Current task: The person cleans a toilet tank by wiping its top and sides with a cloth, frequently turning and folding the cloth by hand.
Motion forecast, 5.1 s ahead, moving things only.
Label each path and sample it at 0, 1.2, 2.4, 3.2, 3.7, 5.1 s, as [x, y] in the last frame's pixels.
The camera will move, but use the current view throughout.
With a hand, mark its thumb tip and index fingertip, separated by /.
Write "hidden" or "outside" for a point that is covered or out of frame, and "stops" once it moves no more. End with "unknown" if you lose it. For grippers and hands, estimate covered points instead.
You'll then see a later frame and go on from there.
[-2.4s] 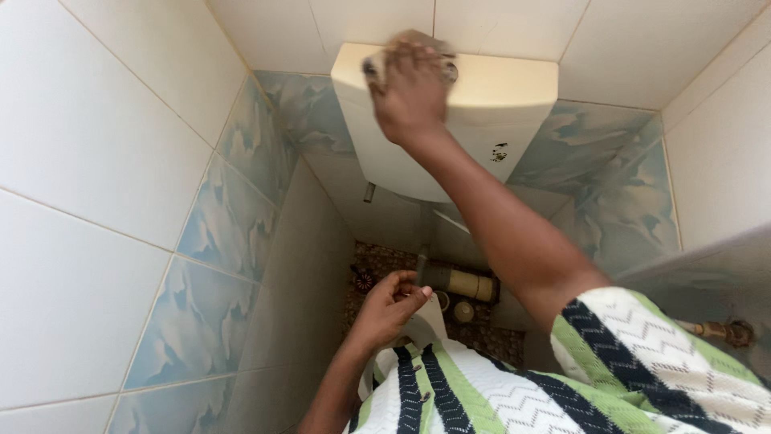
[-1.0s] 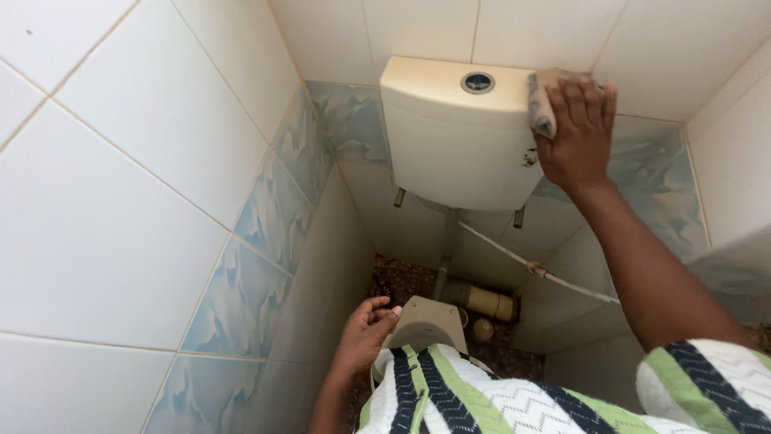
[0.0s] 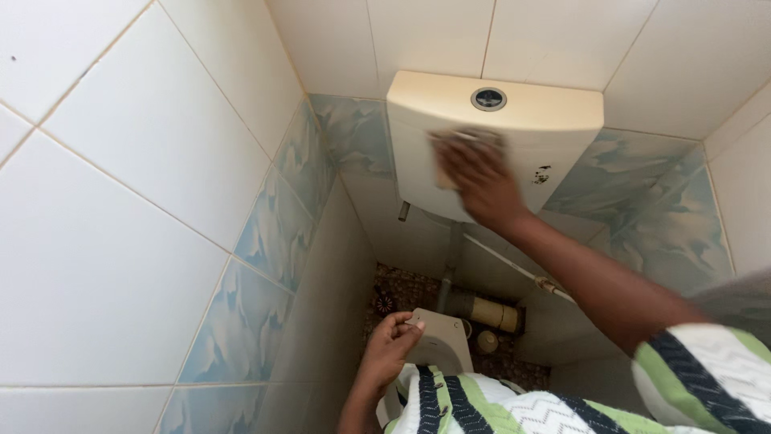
beige and purple patterned cloth: [465, 154] [472, 206] [490, 185] [461, 277] [477, 266] [424, 92]
left hand: [423, 323]/[412, 316] [379, 331]/[367, 329] [454, 294]/[438, 282] [433, 301]/[424, 293] [445, 268]/[446, 255] [453, 98]/[426, 80]
right hand: [462, 175]/[442, 151] [476, 220]/[451, 203] [478, 216]/[473, 182] [475, 257]/[469, 269] [515, 243]/[485, 240] [518, 101]/[527, 103]

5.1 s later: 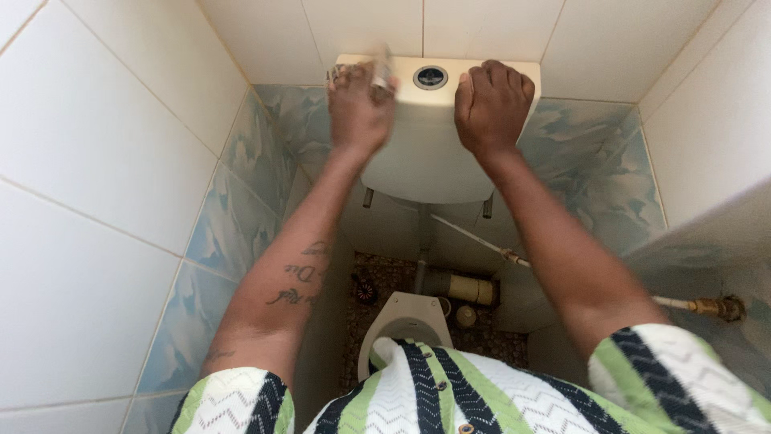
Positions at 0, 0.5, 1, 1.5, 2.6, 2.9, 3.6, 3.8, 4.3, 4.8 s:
beige and purple patterned cloth: [365, 75] [365, 69] [395, 64] [358, 165] [345, 66] [384, 79] [459, 79] [514, 80] [454, 97] [466, 89]
left hand: [394, 80]/[367, 62] [393, 80]/[385, 64] [418, 85]/[414, 68] [331, 130]/[341, 139] [372, 77]/[354, 54] [405, 98]/[393, 72] [511, 88]/[482, 58] [565, 105]/[544, 73] [470, 120]/[463, 88] [503, 118]/[491, 76]
right hand: [459, 78]/[470, 79] [467, 79]/[470, 74] [467, 82]/[469, 75] [468, 80]/[471, 73] [468, 85]/[473, 76] [461, 89]/[472, 79] [483, 135]/[521, 103] [473, 147]/[487, 121] [484, 129]/[531, 96] [483, 130]/[538, 102]

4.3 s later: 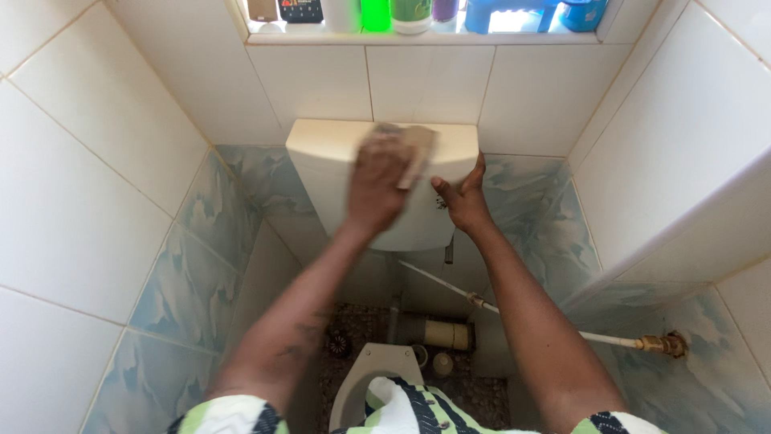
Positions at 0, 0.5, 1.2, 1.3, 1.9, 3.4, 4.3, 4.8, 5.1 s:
beige and purple patterned cloth: [402, 152] [412, 145] [306, 141] [320, 145] [460, 132] [475, 139] [423, 142] [453, 133] [456, 135]
left hand: [418, 172]/[409, 144] [447, 170]/[433, 134] [341, 161]/[320, 136] [356, 160]/[335, 136] [486, 164]/[494, 147] [367, 127]/[350, 123] [357, 132]/[348, 122] stops
right hand: [434, 179]/[476, 147] [435, 179]/[484, 152] [434, 180]/[480, 150] [436, 179]/[481, 151] [434, 189]/[440, 167] [455, 143]/[477, 124] [388, 155]/[396, 135] [426, 136]/[445, 117] [423, 147]/[435, 124]

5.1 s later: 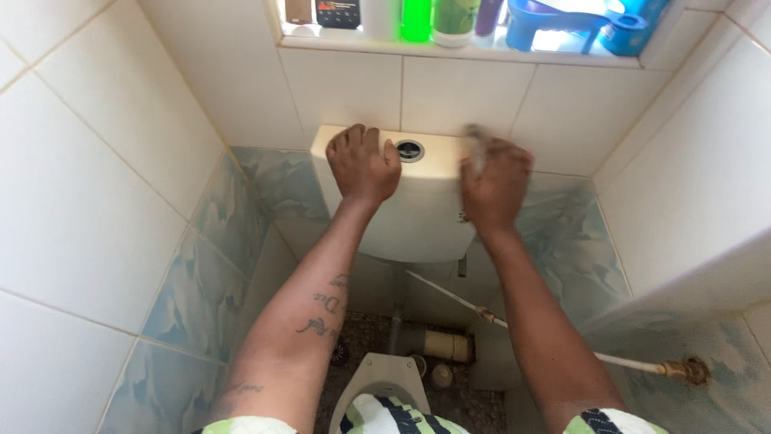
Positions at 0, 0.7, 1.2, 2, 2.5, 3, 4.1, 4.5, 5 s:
beige and purple patterned cloth: [487, 149] [450, 150] [438, 154] [445, 150] [368, 148] [456, 153] [453, 155] [412, 163] [395, 140]
left hand: [386, 143]/[374, 133] [383, 143]/[373, 135] [376, 142]/[372, 131] [352, 136]/[343, 131] [337, 131]/[329, 124] [328, 132]/[326, 124] [328, 127]/[326, 116] [329, 126]/[328, 116] [327, 128]/[312, 122]
right hand: [453, 161]/[465, 137] [422, 160]/[441, 134] [410, 166]/[429, 139] [416, 161]/[438, 140] [346, 161]/[355, 129] [427, 169]/[441, 141] [418, 167]/[430, 135] [384, 188]/[399, 153] [364, 148]/[383, 124]

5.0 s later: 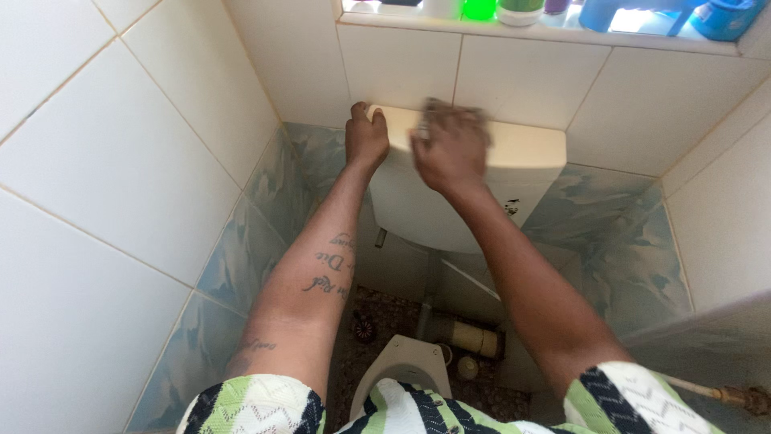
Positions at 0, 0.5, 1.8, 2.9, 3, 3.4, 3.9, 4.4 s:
beige and purple patterned cloth: [448, 123] [427, 134] [547, 130] [523, 203] [543, 173] [441, 184] [535, 149] [536, 146]
right hand: [415, 129]/[437, 106] [402, 164]/[410, 134] [532, 135]/[560, 120] [512, 202]/[539, 196] [511, 180]/[552, 172] [428, 207]/[424, 185] [510, 162]/[537, 131] [518, 160]/[534, 129]

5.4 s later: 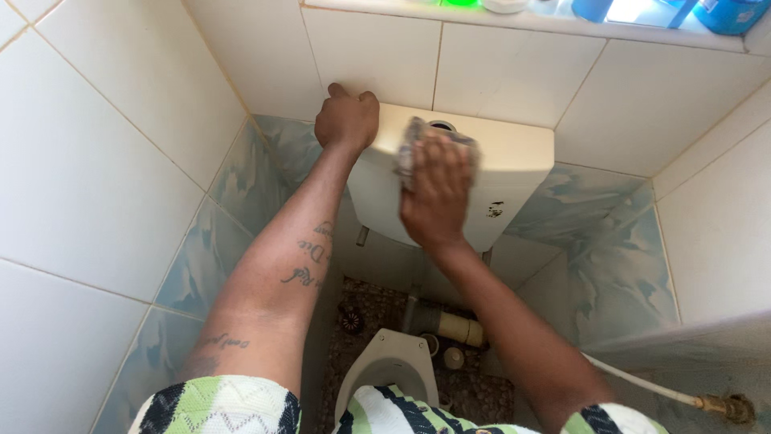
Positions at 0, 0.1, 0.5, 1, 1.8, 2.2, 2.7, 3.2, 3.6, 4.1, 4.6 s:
beige and purple patterned cloth: [434, 149] [408, 144] [498, 153] [416, 119] [509, 149] [395, 136] [402, 143] [508, 147] [518, 142] [531, 157] [543, 171]
right hand: [404, 169]/[422, 139] [388, 170]/[399, 136] [474, 164]/[498, 125] [391, 134]/[412, 114] [475, 174]/[507, 129] [369, 158]/[383, 119] [385, 167]/[390, 127] [474, 158]/[505, 123] [494, 146]/[527, 127] [533, 205]/[534, 202] [503, 164]/[558, 170]

